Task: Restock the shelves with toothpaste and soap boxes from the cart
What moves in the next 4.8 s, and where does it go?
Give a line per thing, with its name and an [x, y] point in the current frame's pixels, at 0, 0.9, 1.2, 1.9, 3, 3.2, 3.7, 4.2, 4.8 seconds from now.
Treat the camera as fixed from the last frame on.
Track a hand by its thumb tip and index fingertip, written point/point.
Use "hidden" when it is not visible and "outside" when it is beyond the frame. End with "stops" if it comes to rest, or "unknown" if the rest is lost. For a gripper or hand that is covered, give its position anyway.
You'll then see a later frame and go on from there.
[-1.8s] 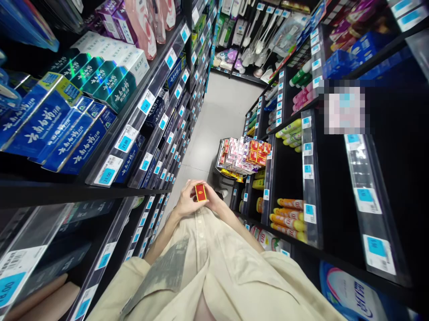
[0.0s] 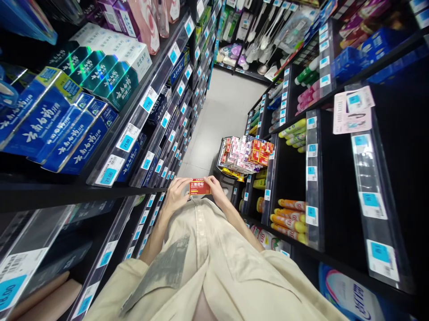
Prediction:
red soap box with yellow edges: [200, 187] [222, 181] [249, 176] [321, 167] [327, 173] outside outside outside outside
right hand: [204, 176]/[207, 182] [215, 190]/[218, 169] [248, 179]/[257, 160] [323, 178]/[342, 167] [319, 167]/[327, 173] outside outside outside outside

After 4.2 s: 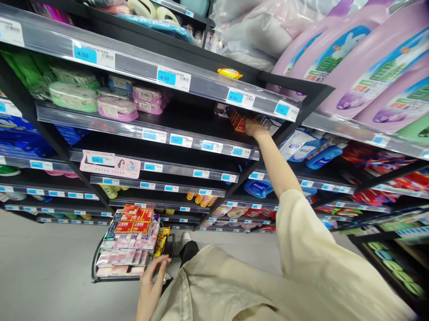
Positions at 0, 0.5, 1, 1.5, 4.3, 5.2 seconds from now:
left hand: [165, 263]/[167, 258] [166, 261]/[168, 256] [168, 264]/[171, 260] [169, 282]/[171, 278] outside outside
right hand: [242, 129]/[241, 118] [241, 126]/[241, 118] [241, 126]/[242, 119] [191, 262]/[182, 254] unknown

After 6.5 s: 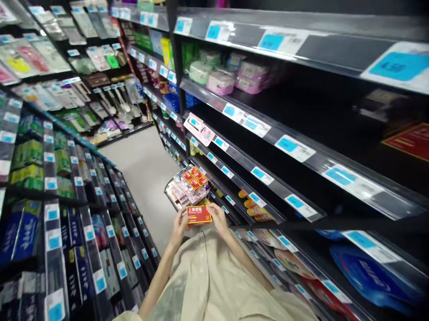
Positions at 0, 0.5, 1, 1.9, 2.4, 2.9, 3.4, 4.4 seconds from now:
red soap box with yellow edges: [198, 215] [207, 206] [210, 209] [213, 213] [213, 212] [194, 218] [195, 220] [211, 218]
left hand: [188, 216]/[189, 209] [200, 214]/[198, 203] [202, 216]/[198, 205] [212, 224]/[201, 207] [208, 221]/[203, 202] [207, 221]/[198, 207] [210, 227]/[196, 211] [215, 230]/[204, 210]
right hand: [206, 206]/[205, 210] [218, 214]/[213, 200] [221, 212]/[216, 203] [220, 219]/[219, 203] [211, 219]/[217, 205] [217, 209]/[216, 203] [215, 208]/[215, 208] [212, 207]/[208, 209]

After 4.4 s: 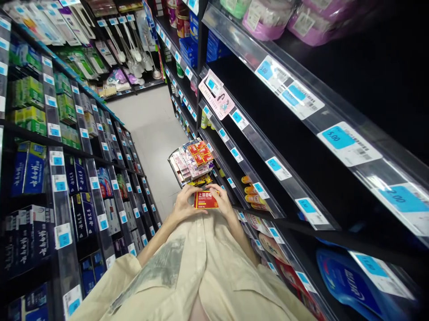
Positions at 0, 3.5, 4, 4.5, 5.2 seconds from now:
red soap box with yellow edges: [207, 200] outside hidden hidden hidden
left hand: [208, 211]/[202, 190] [183, 178]/[188, 181] [186, 189]/[188, 192] [196, 196]/[199, 195] [187, 146]/[193, 141]
right hand: [210, 189]/[206, 189] outside unknown

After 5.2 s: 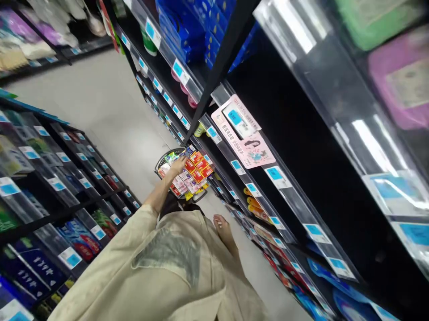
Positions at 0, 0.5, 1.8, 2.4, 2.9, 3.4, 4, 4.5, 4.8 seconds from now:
red soap box with yellow edges: hidden hidden [233, 238] [262, 280] [256, 282] [264, 288] [261, 287] [256, 294] [257, 302]
left hand: [184, 168]/[190, 159] [186, 171]/[186, 166] [231, 252]/[229, 232] [264, 295]/[258, 261] [258, 297]/[248, 256] [266, 305]/[256, 265] [261, 301]/[253, 268] [258, 311]/[258, 284] outside/[259, 282]
right hand: [215, 220]/[213, 217] [206, 228]/[204, 228] [234, 246]/[234, 232] [263, 294]/[262, 269] [259, 300]/[262, 270] unknown

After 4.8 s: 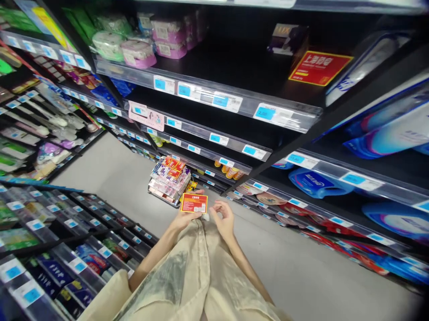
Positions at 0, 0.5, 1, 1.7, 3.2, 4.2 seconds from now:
red soap box with yellow edges: [194, 203] [195, 206] [195, 207] [204, 207] [217, 197] [314, 73]
left hand: [202, 213]/[198, 194] [201, 217]/[195, 195] [202, 218]/[196, 196] [206, 213]/[208, 192] [211, 196]/[217, 186] [297, 74]/[311, 61]
right hand: [211, 208]/[215, 203] [208, 211]/[208, 210] [209, 212]/[209, 212] [208, 213]/[205, 205] [221, 209]/[220, 203] [228, 214]/[224, 212]

